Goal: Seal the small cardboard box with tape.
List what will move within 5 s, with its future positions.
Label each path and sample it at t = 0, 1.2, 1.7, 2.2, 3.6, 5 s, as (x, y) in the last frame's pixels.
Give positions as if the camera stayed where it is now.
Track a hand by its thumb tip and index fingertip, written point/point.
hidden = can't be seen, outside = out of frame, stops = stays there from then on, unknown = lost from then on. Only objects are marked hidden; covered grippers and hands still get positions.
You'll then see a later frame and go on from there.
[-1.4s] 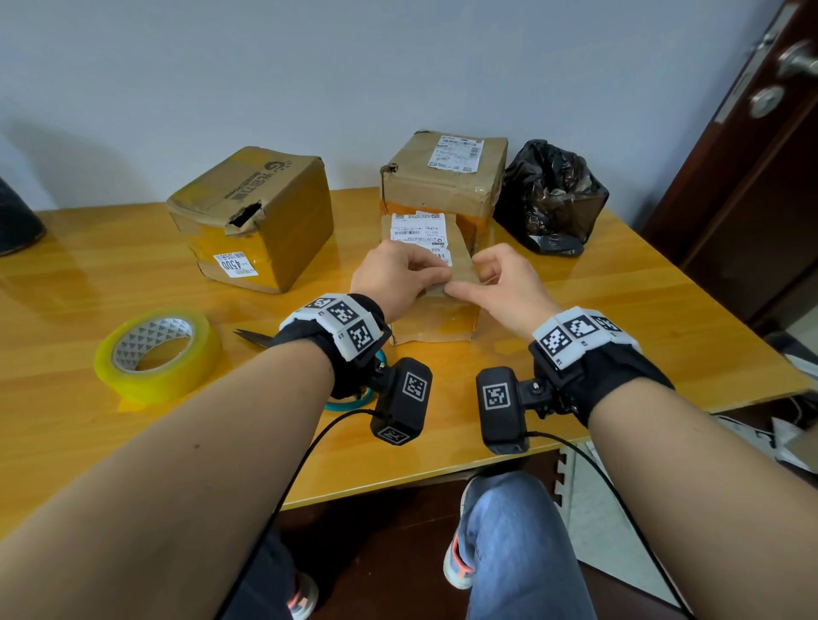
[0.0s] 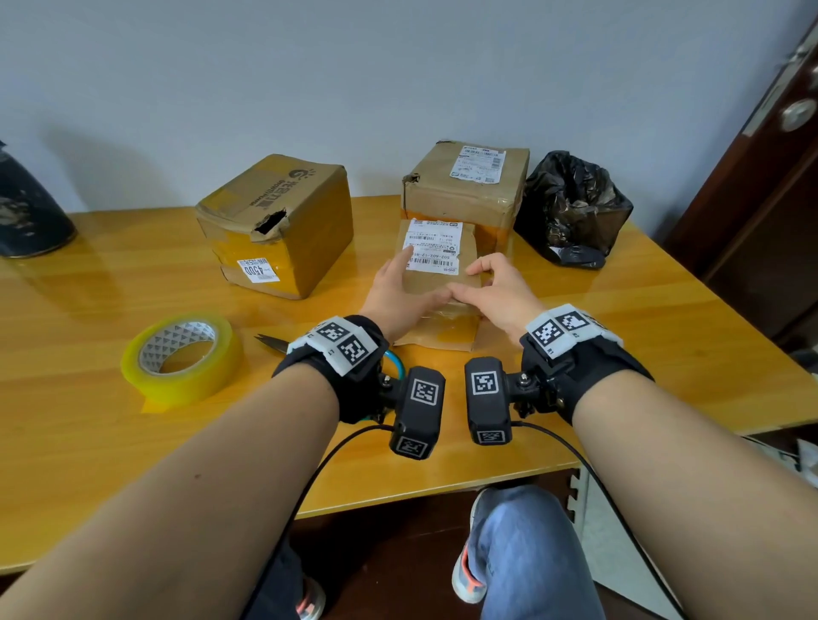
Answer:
small cardboard box with white label: (436, 279) (429, 284) (429, 286) (450, 285) (438, 320) (427, 302)
left hand: (452, 292)/(408, 244) (426, 279)/(378, 276) (454, 328)/(402, 261) (450, 344)/(407, 228) (411, 260)/(416, 221) (365, 216)/(374, 203)
right hand: (445, 282)/(467, 269) (451, 304)/(463, 290) (459, 292)/(453, 315) (500, 241)/(520, 262) (457, 189)/(439, 236) (434, 251)/(425, 264)

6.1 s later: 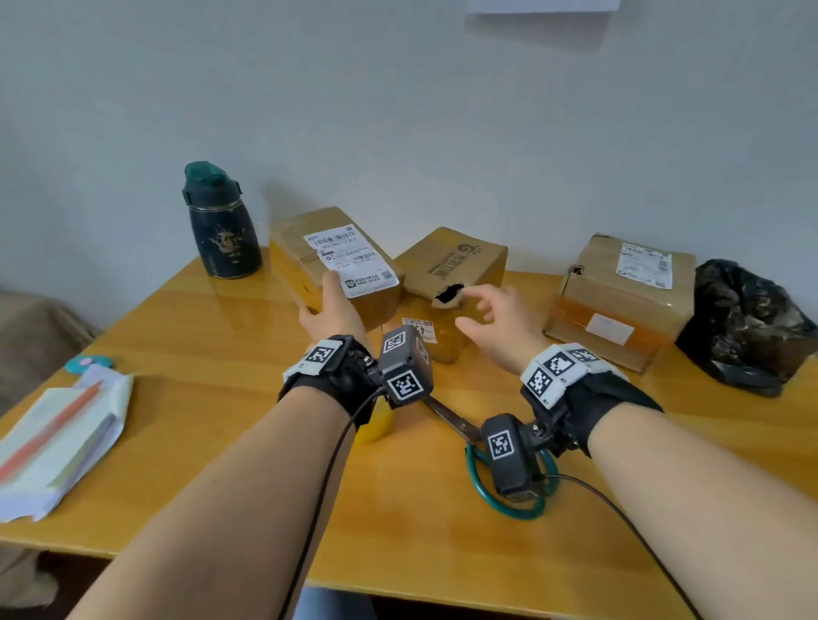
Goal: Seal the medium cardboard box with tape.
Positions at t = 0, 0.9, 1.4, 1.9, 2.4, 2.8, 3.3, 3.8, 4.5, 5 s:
small cardboard box with white label: (335, 266) (384, 300) stops
medium cardboard box with printed logo and torn corner: (445, 284) (517, 321) (590, 369) (587, 363) (549, 357) (550, 357) (551, 358) (551, 361) (576, 366) (577, 366)
left hand: (337, 265)/(315, 300) (480, 300)/(470, 273) (574, 363)/(592, 345) (605, 401)/(587, 392) (520, 374)/(513, 357) (524, 347)/(504, 346) (517, 350)/(516, 378) (508, 329)/(505, 353) (591, 363)/(584, 370) (576, 402)/(582, 384)
right hand: (457, 315)/(459, 288) (541, 347)/(557, 346) (623, 371)/(625, 374) (656, 373)/(622, 367) (554, 376)/(544, 343) (563, 351)/(548, 348) (549, 338)/(535, 335) (547, 337)/(530, 334) (609, 346)/(609, 373) (615, 366)/(608, 368)

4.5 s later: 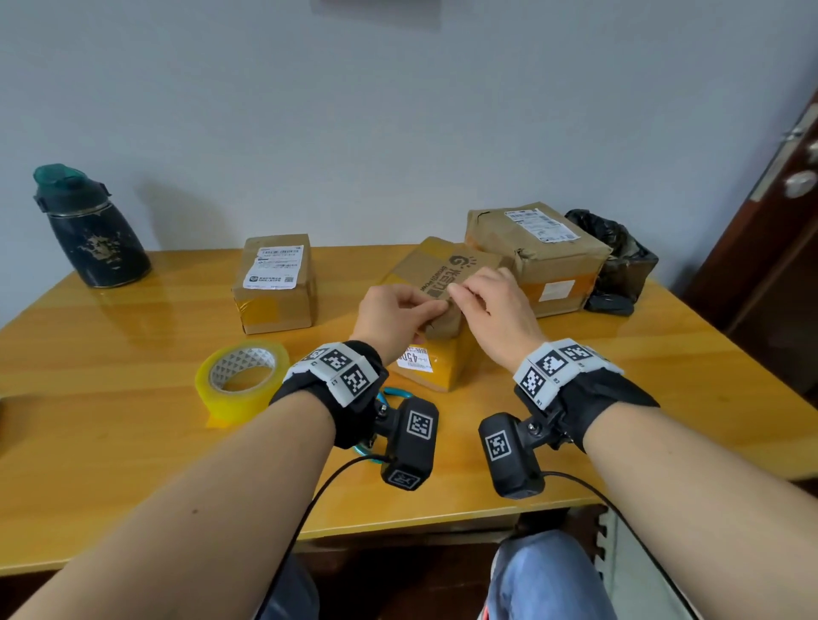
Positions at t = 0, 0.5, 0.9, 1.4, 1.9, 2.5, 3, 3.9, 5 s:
left hand: (444, 302)/(440, 310) (435, 338)/(437, 320) (430, 327)/(433, 312) (449, 330)/(440, 294) (434, 316)/(428, 312) (452, 321)/(434, 311) (425, 318)/(418, 315) (425, 312)/(409, 292) (428, 310)/(424, 294)
right hand: (454, 284)/(461, 309) (462, 301)/(458, 304) (484, 313)/(458, 303) (486, 304)/(454, 300) (478, 314)/(451, 310) (452, 316)/(446, 313) (447, 314)/(433, 306) (437, 308)/(429, 303) (460, 304)/(445, 290)

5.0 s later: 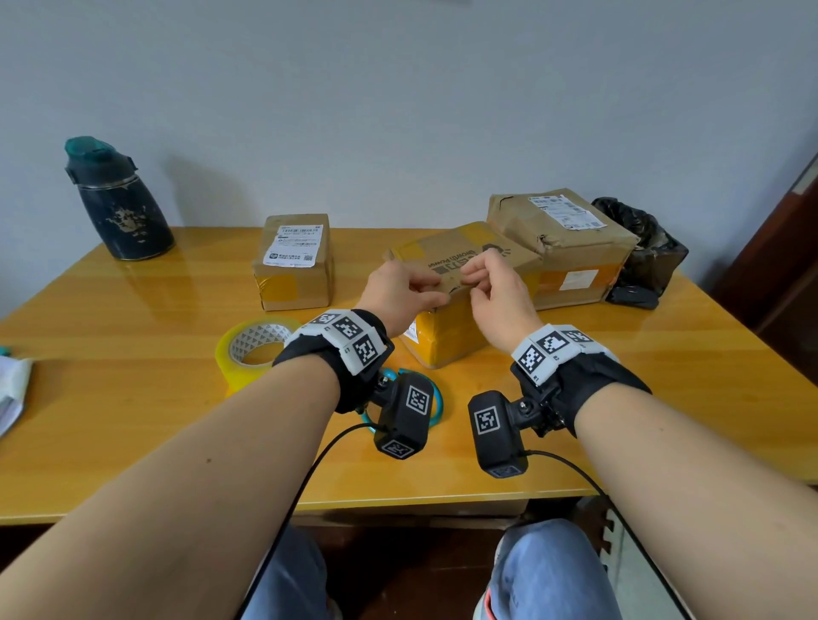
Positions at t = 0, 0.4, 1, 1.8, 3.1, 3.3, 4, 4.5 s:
medium cardboard box with printed logo and torn corner: (455, 291) (457, 290) (459, 287) (465, 290) (468, 296) stops
left hand: (447, 293)/(442, 277) (452, 296)/(446, 298) (439, 296)/(435, 277) (457, 305)/(455, 294) (462, 324)/(471, 293) (466, 319)/(473, 293) (473, 300)/(478, 294) (499, 309)/(482, 277)
right hand: (479, 288)/(465, 273) (447, 272)/(465, 287) (471, 277)/(482, 285) (458, 288)/(461, 284) (475, 323)/(484, 315) (487, 295)/(499, 305) (494, 282)/(492, 292) (525, 257)/(511, 285)

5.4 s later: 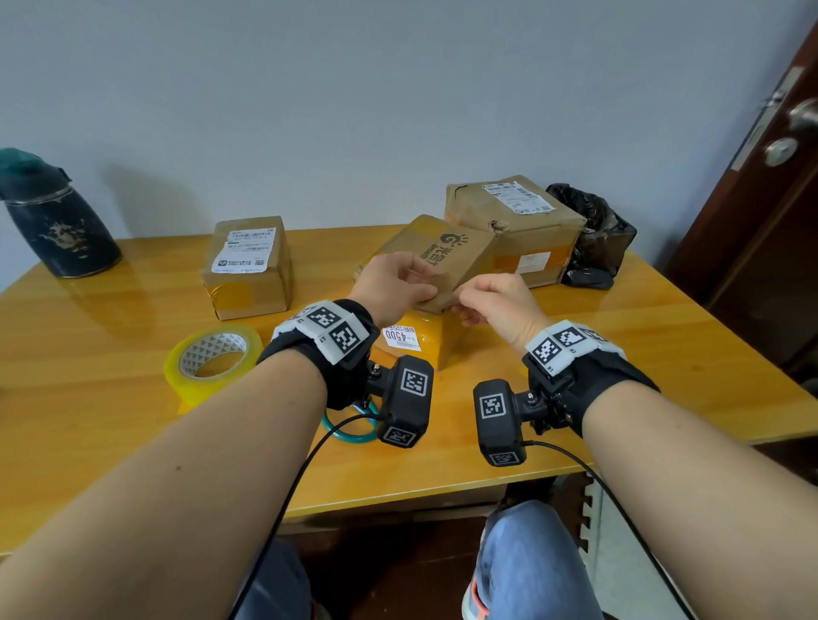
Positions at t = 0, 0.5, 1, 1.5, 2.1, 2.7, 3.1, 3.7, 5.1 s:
left hand: (434, 289)/(435, 277) (437, 287)/(438, 276) (463, 293)/(463, 280) (456, 288)/(458, 269) (391, 284)/(407, 271) (401, 281)/(413, 280) (398, 281)/(389, 225) (398, 283)/(381, 266) (364, 272)/(372, 294)
right hand: (460, 297)/(450, 306) (447, 305)/(448, 306) (446, 304)/(448, 304) (492, 272)/(464, 247) (427, 274)/(430, 269) (423, 276)/(426, 272) (405, 281)/(403, 265) (405, 279)/(407, 275) (406, 280)/(407, 277)

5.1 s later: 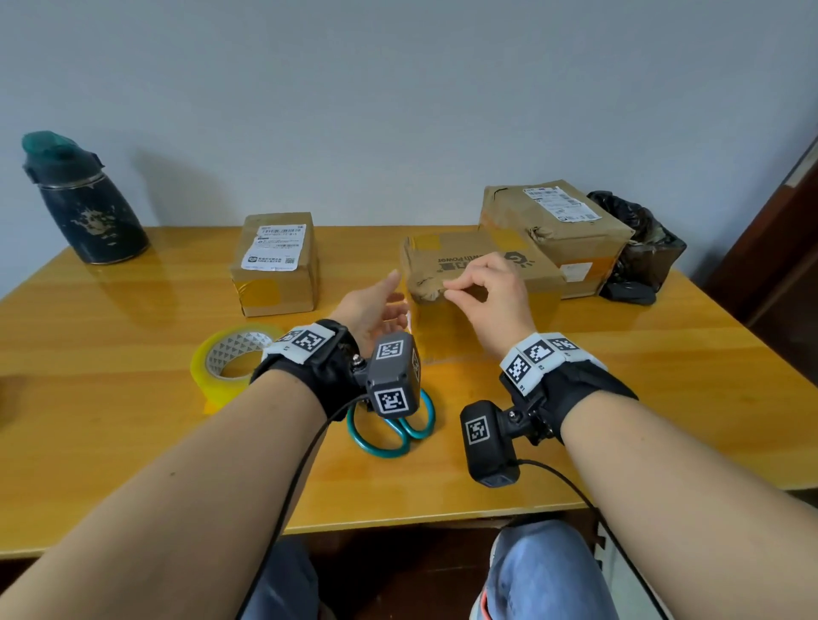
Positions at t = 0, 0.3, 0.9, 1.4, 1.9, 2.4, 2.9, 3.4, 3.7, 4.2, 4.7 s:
roll of yellowish packing tape: (235, 363) (235, 363) (226, 362) (260, 316) (345, 371) (429, 399) (438, 399) (449, 410) (449, 393) (427, 405) (427, 396)
teal-handled scissors: (383, 417) (383, 417) (358, 408) (312, 376) (311, 371) stops
left hand: (399, 278)/(405, 301) (344, 311)/(342, 302) (260, 371)/(257, 355) (276, 340)/(264, 307) (345, 346)/(355, 337) (421, 341)/(425, 351) (447, 342)/(420, 373) (414, 344)/(416, 352) (424, 343)/(412, 355) (417, 337)/(415, 367) (427, 317)/(416, 332)
right hand: (445, 290)/(445, 286) (453, 283)/(448, 274) (377, 422)/(404, 405) (346, 381)/(347, 371) (331, 328)/(342, 326) (429, 351)/(427, 363) (456, 352)/(443, 367) (410, 358)/(421, 380) (457, 333)/(431, 365) (424, 343)/(435, 336) (420, 352)/(417, 359)

